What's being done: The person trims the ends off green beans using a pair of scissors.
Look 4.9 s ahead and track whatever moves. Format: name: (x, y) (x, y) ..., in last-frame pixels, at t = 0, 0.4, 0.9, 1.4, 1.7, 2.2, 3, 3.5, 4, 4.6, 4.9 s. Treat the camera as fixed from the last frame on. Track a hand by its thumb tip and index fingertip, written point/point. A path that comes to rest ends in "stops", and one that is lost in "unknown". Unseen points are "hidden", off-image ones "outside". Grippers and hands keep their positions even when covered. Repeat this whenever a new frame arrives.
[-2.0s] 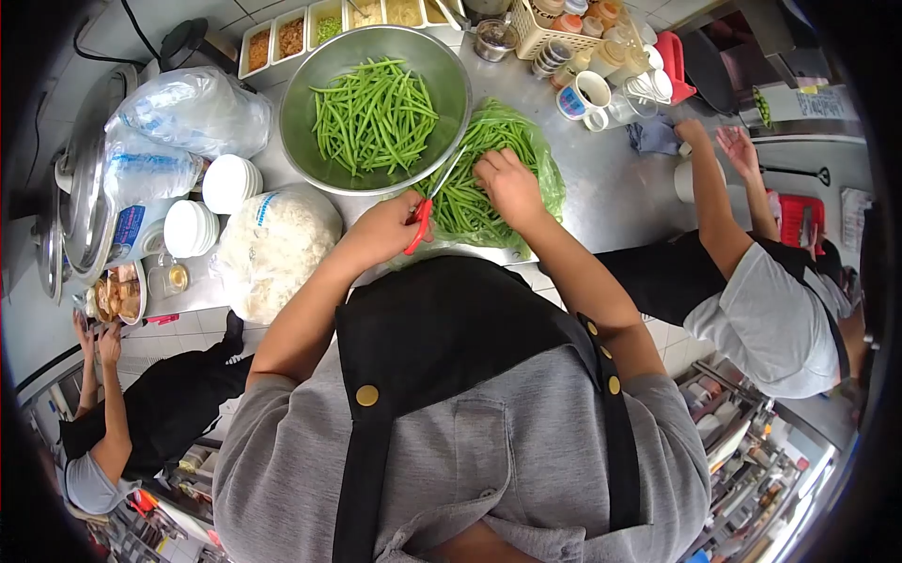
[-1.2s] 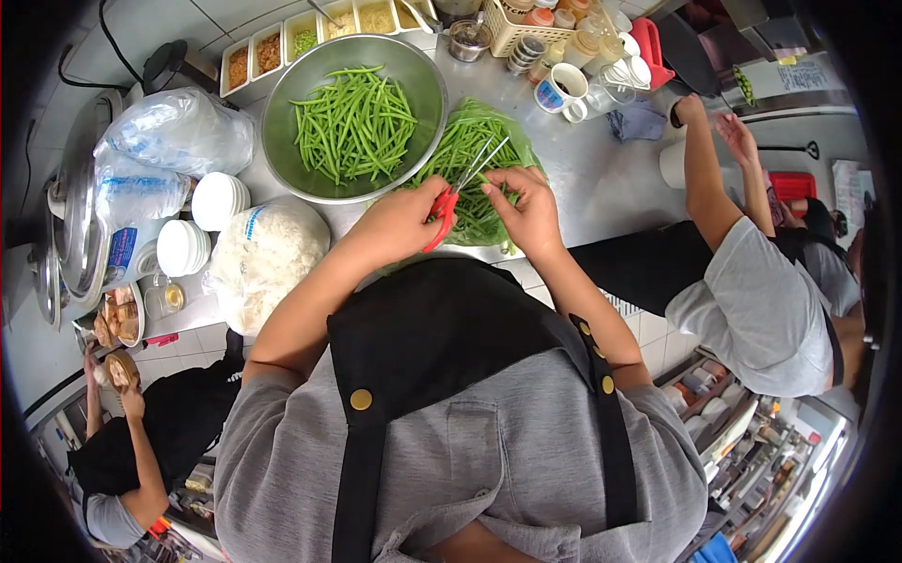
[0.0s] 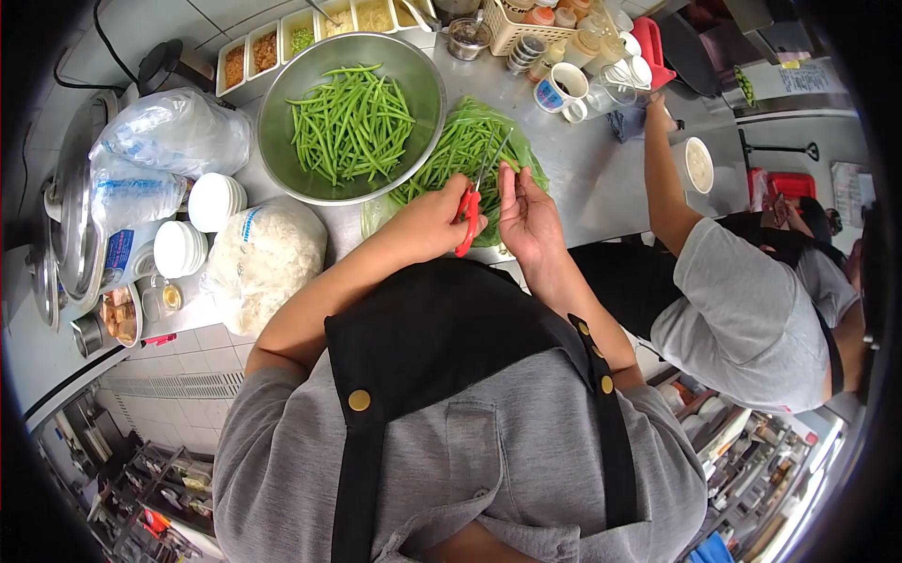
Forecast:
red-handled scissors: (475, 193) (462, 188) (408, 198) (441, 209) (444, 198) (452, 204) (414, 183) (411, 187) (433, 202) (439, 191) (456, 208)
bunch of green beans: (510, 165) (506, 166) (495, 155) (503, 183) (500, 188) (513, 170) (474, 173) (475, 175) (510, 176) (528, 163) (516, 177)
left hand: (481, 225)/(461, 205) (462, 215)/(453, 203) (410, 225)/(406, 213) (438, 237)/(422, 220) (442, 226)/(432, 212) (453, 235)/(438, 213) (414, 209)/(412, 200) (418, 210)/(411, 203) (435, 230)/(418, 214) (441, 220)/(428, 206) (455, 241)/(437, 217)
right hand: (527, 168)/(516, 164) (524, 166)/(513, 165) (480, 169)/(489, 164) (485, 190)/(489, 196) (485, 193)/(490, 195) (502, 167)/(500, 168) (466, 181)/(465, 174) (477, 185)/(471, 170) (487, 182)/(492, 176) (507, 172)/(502, 177) (519, 163)/(513, 163)

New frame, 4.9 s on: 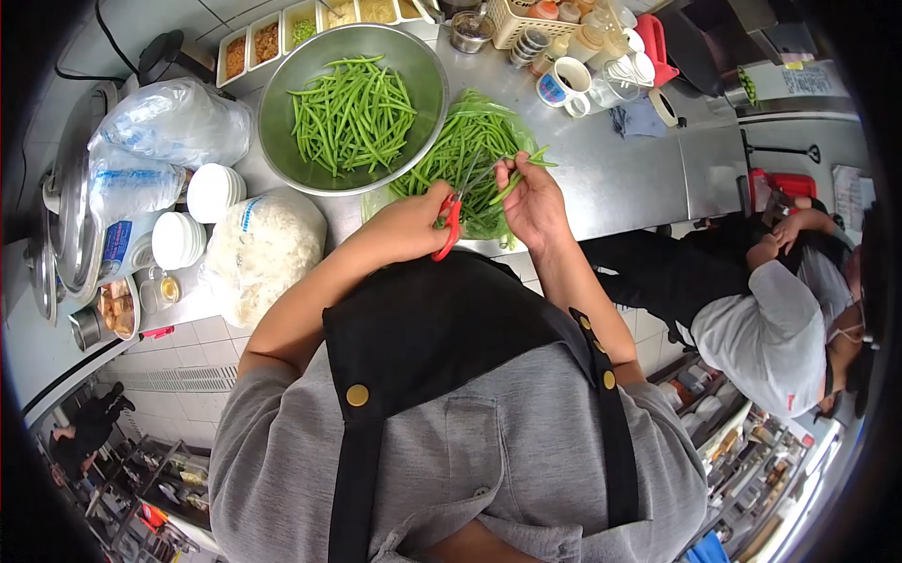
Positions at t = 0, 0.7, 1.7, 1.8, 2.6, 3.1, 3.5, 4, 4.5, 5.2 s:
red-handled scissors: (458, 200) (408, 206) (424, 199) (437, 195) (456, 185) (426, 214) (416, 223) (416, 232) (417, 230) (419, 219)
bunch of green beans: (519, 169) (487, 143) (494, 167) (496, 174) (519, 164) (487, 89) hidden hidden hidden hidden
left hand: (456, 233)/(438, 209) (407, 231)/(398, 230) (423, 227)/(406, 212) (434, 222)/(418, 206) (457, 219)/(444, 195) (414, 235)/(408, 224) (404, 241)/(400, 228) (398, 253)/(397, 238) (400, 251)/(399, 235) (406, 243)/(400, 225)
right hand: (521, 155)/(516, 155) (468, 151)/(475, 151) (465, 178)/(474, 177) (466, 185)/(473, 183) (520, 154)/(516, 161) (484, 77)/(483, 85) (439, 159)/(436, 148) (444, 169)/(427, 153) (481, 158)/(464, 148) (532, 146)/(525, 150)

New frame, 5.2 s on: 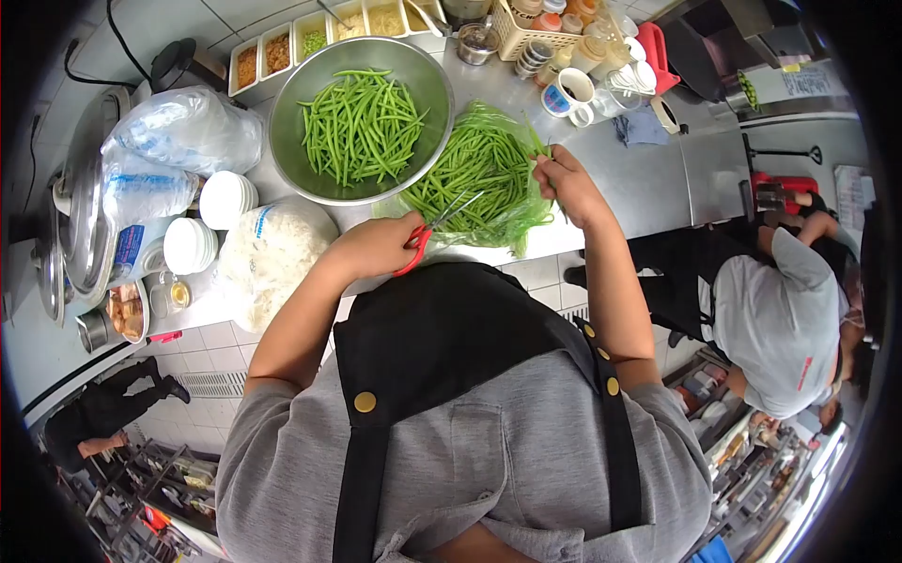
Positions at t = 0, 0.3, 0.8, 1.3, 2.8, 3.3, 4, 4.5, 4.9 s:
red-handled scissors: (428, 228) (453, 206) (477, 195) (479, 197) (461, 193) (476, 208) (466, 211) (475, 211) (481, 189)
bunch of green beans: (540, 155) (519, 179) (516, 172) (519, 166) (503, 192) (502, 192) (537, 171) (539, 177) (531, 182)
left hand: (416, 251)/(409, 234) (451, 238)/(442, 214) (476, 227)/(465, 209) (487, 228)/(468, 211) (459, 224)/(447, 210) (469, 231)/(464, 225) (471, 245)/(457, 213) (475, 240)/(462, 209) (483, 216)/(470, 189)
right hand: (537, 157)/(530, 161) (518, 171)/(509, 182) (501, 172)/(512, 188) (508, 169)/(519, 184) (491, 198)/(511, 209) (491, 202)/(503, 197) (551, 162)/(548, 155) (539, 175)/(550, 168) (531, 179)/(540, 172)

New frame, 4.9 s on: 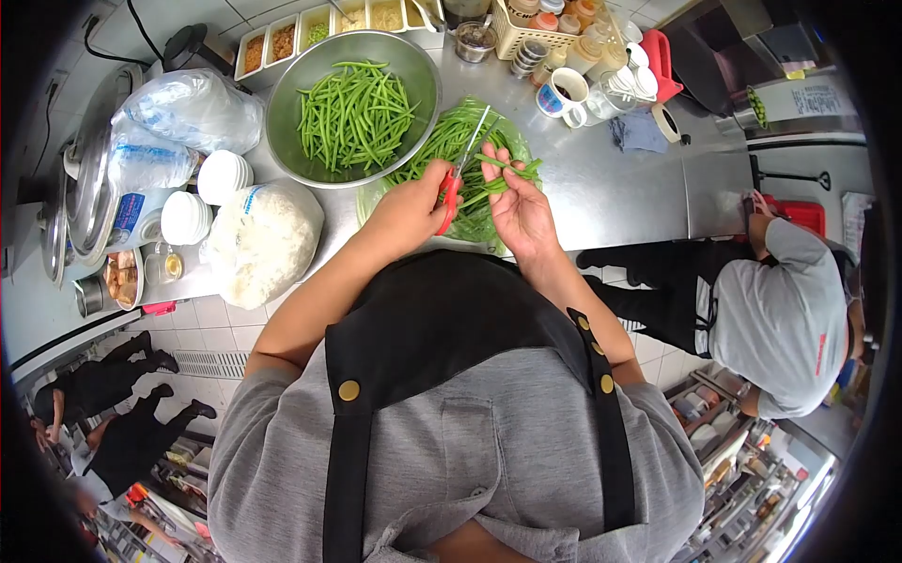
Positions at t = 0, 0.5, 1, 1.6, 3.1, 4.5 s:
red-handled scissors: (457, 177) (460, 198) (467, 186) (465, 194) (422, 198) (412, 194)
left hand: (456, 203)/(446, 177) (455, 214)/(453, 182) (460, 211)/(453, 185) (451, 214)/(450, 189) (418, 222)/(410, 210) (423, 215)/(412, 198)
right hand: (507, 170)/(517, 163) (518, 165)/(526, 158) (516, 164)/(519, 154) (509, 161)/(513, 156) (454, 100)/(457, 91) (491, 153)/(492, 152)

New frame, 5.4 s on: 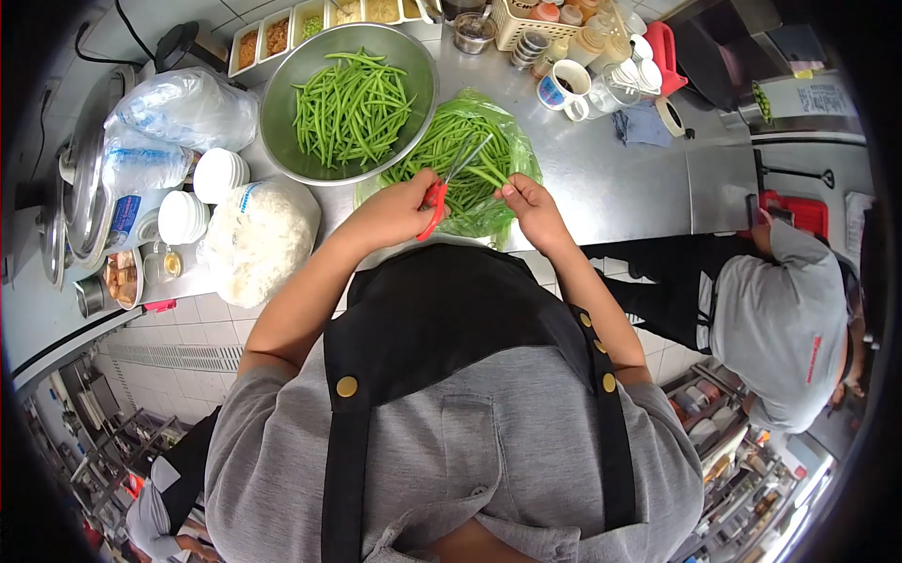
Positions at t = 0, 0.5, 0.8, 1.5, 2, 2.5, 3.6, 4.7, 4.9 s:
red-handled scissors: (445, 183) (431, 167) (441, 187) (466, 183) (452, 195) (419, 197) (435, 192) (442, 188) (429, 179)
bunch of green beans: (489, 173) (495, 152) (525, 146) (520, 169) (510, 170) hidden hidden hidden hidden
bunch of green beans: hidden hidden hidden hidden hidden hidden (489, 148) (483, 182) (502, 155)
left hand: (445, 210)/(433, 195) (433, 200)/(426, 181) (443, 218)/(433, 189) (471, 214)/(455, 188) (459, 215)/(455, 212) (428, 222)/(422, 217) (432, 225)/(423, 200) (434, 214)/(428, 201) (428, 208)/(422, 197)
right hand: (502, 186)/(496, 198) (504, 173)/(494, 177) (526, 146)/(512, 144) (508, 162)/(503, 162) (495, 163)/(493, 166) (426, 114)/(427, 95) (483, 161)/(470, 176) (482, 196)/(484, 202) (493, 173)/(478, 175)

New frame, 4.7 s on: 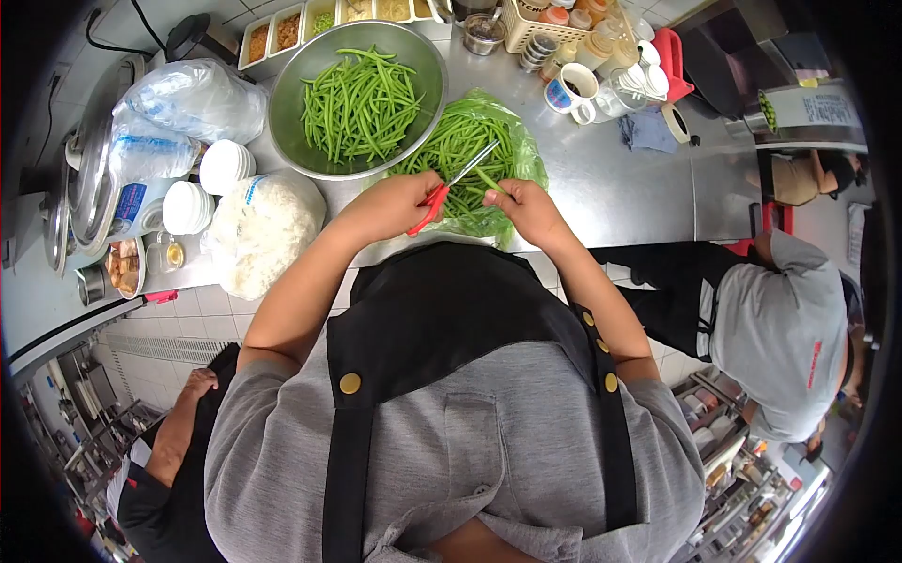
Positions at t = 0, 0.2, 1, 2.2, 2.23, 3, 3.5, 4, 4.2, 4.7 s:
red-handled scissors: (448, 186) (435, 177) (462, 171) (445, 183) (440, 185) (405, 181) (456, 197) (455, 194) (453, 198) (448, 183)
bunch of green beans: (489, 182) (509, 155) (524, 163) (528, 137) (526, 129) hidden hidden hidden hidden hidden
bunch of green beans: hidden hidden hidden hidden hidden hidden (504, 153) (524, 168) (509, 165) (494, 164)
left hand: (440, 211)/(434, 198) (434, 205)/(428, 194) (460, 202)/(446, 173) (447, 213)/(439, 198) (442, 215)/(433, 200) (404, 210)/(400, 194) (453, 229)/(444, 208) (459, 211)/(452, 206) (449, 225)/(437, 203) (442, 211)/(436, 202)
right hand: (488, 195)/(489, 201) (499, 172)/(485, 174) (529, 156)/(522, 157) (513, 128)/(510, 132) (506, 118)/(505, 120) (441, 170)/(453, 168) (526, 156)/(515, 152) (525, 162)/(514, 159) (511, 177)/(502, 183) (494, 178)/(493, 175)

